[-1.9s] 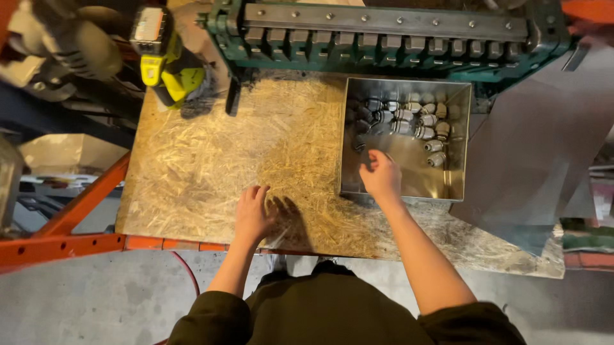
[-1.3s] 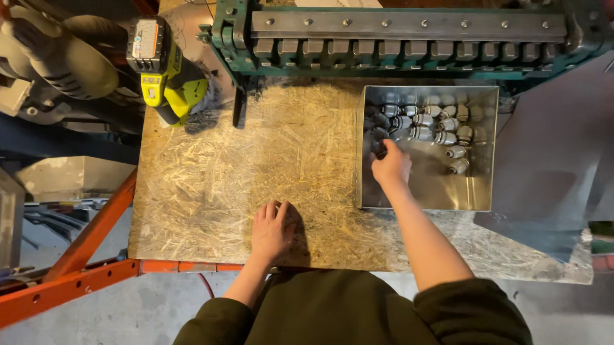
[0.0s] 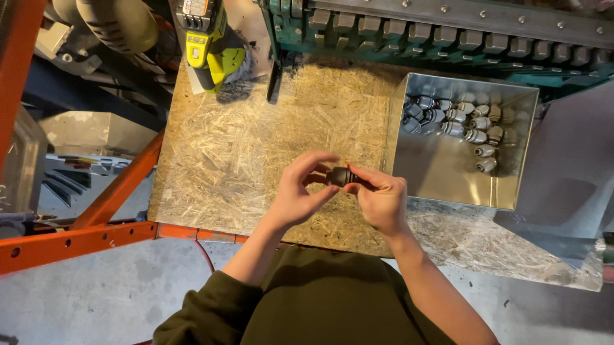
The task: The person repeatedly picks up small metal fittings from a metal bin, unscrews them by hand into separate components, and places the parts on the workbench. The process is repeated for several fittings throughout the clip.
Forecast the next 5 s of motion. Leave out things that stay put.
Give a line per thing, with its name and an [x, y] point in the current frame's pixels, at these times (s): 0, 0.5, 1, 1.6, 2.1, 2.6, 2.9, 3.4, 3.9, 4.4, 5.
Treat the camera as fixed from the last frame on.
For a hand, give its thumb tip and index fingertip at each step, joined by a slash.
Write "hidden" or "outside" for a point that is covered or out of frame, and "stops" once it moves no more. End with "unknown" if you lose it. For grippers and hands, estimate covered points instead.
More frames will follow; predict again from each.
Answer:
gray threaded fitting body: [349, 176] [352, 180] [353, 179] [353, 178] [351, 178] [351, 177] [351, 177] [341, 174] [337, 173] [343, 171] [352, 173]
gray domed cap nut: [337, 176] [342, 180] [341, 180] [340, 178] [341, 178] [337, 177] [339, 177] [325, 174] [319, 171] [326, 168] [263, 122]
left hand: [340, 179]/[338, 165] [343, 182]/[341, 170] [342, 186]/[341, 167] [346, 187]/[342, 160] [341, 177]/[339, 170] [344, 188]/[339, 162] [342, 184]/[340, 161] [336, 189]/[333, 157] [327, 183]/[325, 159] [332, 172]/[330, 165] [270, 130]/[261, 121]
right hand: [338, 184]/[345, 167] [340, 189]/[345, 171] [340, 189]/[346, 171] [338, 187]/[347, 169] [341, 185]/[349, 167] [341, 186]/[349, 168] [340, 186]/[348, 169] [329, 182]/[339, 165] [326, 181]/[336, 164] [336, 179]/[345, 163] [351, 182]/[363, 165]

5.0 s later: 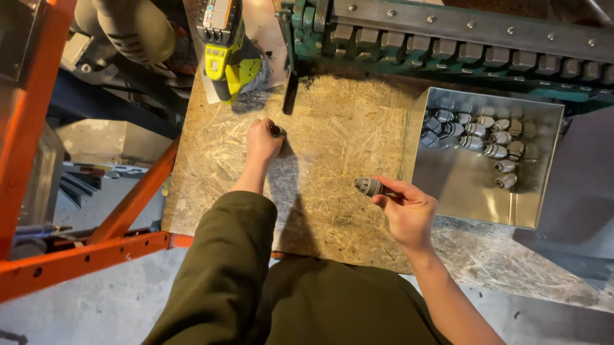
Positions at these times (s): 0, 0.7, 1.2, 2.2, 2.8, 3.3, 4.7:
left hand: [282, 138]/[273, 129] [358, 197]/[356, 172] [364, 198]/[360, 180] [357, 193]/[352, 175] stops
right hand: [367, 196]/[379, 179] [353, 193]/[365, 174] [364, 197]/[372, 179] [365, 195]/[366, 178] [361, 196]/[366, 174] stops

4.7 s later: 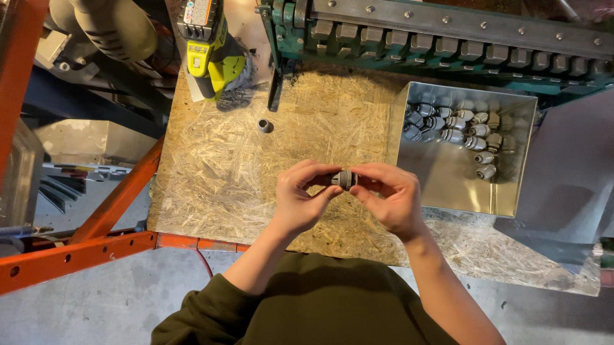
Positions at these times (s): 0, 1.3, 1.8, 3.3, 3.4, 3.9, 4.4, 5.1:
gray threaded fitting body: [343, 179] [338, 172] [338, 169] [309, 168] [310, 165] [318, 124] [331, 116] [334, 115]
thin metal locknut ring: [355, 179] [351, 172] [350, 169] [364, 124] [365, 123] stops
left hand: [343, 186]/[339, 167] [339, 181]/[333, 163] [338, 176]/[333, 159] [316, 178]/[308, 162] [317, 177]/[309, 159] [324, 135]/[319, 119] [333, 123]/[330, 112] [277, 136]/[271, 116]
right hand: [347, 191]/[351, 169] [344, 183]/[348, 163] [340, 186]/[347, 158] [367, 130]/[362, 120] [368, 130]/[364, 116] [360, 193]/[360, 175] [369, 201]/[368, 186] [370, 198]/[369, 183]

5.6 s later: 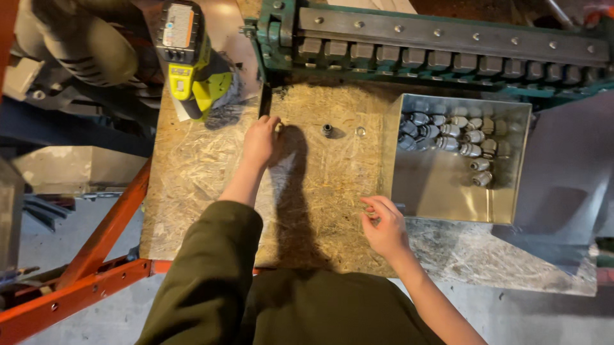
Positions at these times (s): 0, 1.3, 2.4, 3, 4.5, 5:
gray threaded fitting body: [409, 145] [410, 152] [353, 213] [349, 215] [345, 211] [352, 202]
gray domed cap nut: [404, 141] [405, 146] [339, 214] [336, 216] [329, 210] [270, 135]
left hand: [281, 133]/[279, 124] [294, 212]/[294, 195] [339, 219]/[334, 198] [341, 219]/[337, 205] [335, 216]/[332, 198] [277, 142]/[271, 128]
right hand: [363, 214]/[361, 200] [403, 159]/[409, 146] [342, 222]/[348, 199] [341, 223]/[348, 201] [338, 221]/[347, 201] [349, 214]/[359, 192]

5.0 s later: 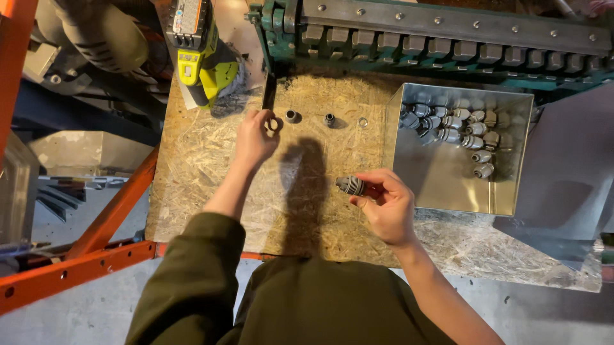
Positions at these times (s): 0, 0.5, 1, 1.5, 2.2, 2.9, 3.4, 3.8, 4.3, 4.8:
gray threaded fitting body: [350, 185] [355, 185] [353, 179] [342, 196] [336, 199] [339, 198] [339, 197] [338, 196] [331, 185] [333, 185]
thin metal locknut ring: hidden hidden hidden [355, 196] [351, 199] [352, 198] [354, 198] [353, 197] [343, 185] [345, 185]
left hand: [280, 132]/[275, 119] [275, 123]/[276, 116] [298, 141]/[294, 115] [347, 210]/[344, 185] [341, 214]/[337, 187] [344, 211]/[339, 184] [344, 211]/[339, 184] [346, 210]/[340, 186] [338, 193]/[333, 176] [336, 192]/[332, 176]
right hand: [347, 198]/[357, 177] [350, 197]/[361, 178] [350, 190]/[360, 171] [342, 204]/[350, 183] [346, 208]/[347, 190] [346, 207]/[348, 187] [343, 210]/[348, 183] [343, 211]/[350, 194] [338, 196]/[340, 179] [339, 192]/[340, 176]

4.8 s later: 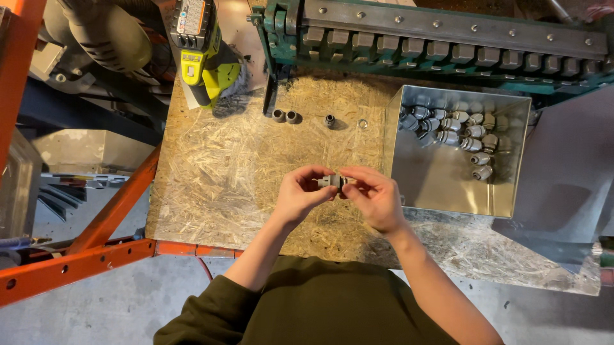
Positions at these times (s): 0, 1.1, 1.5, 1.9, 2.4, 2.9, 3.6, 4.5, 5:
gray threaded fitting body: [333, 182] [328, 183] [327, 182] [325, 179] [324, 181] [326, 180] [310, 184] [313, 127] [316, 124]
thin metal locknut ring: [345, 182] [337, 183] [335, 182] [332, 178] [333, 179] [337, 178] [354, 127] stops
left hand: [336, 190]/[332, 174] [328, 179]/[330, 181] [329, 178]/[328, 181] [323, 177]/[324, 180] [324, 178]/[324, 180] [323, 175]/[324, 179] [305, 183]/[304, 183] [316, 133]/[313, 122] [313, 133]/[315, 119]
right hand: [339, 189]/[340, 173] [336, 189]/[333, 181] [333, 187]/[331, 179] [329, 186]/[327, 180] [330, 187]/[328, 174] [333, 187]/[333, 178] [349, 134]/[350, 118] [352, 149]/[351, 135] [359, 165]/[357, 151]

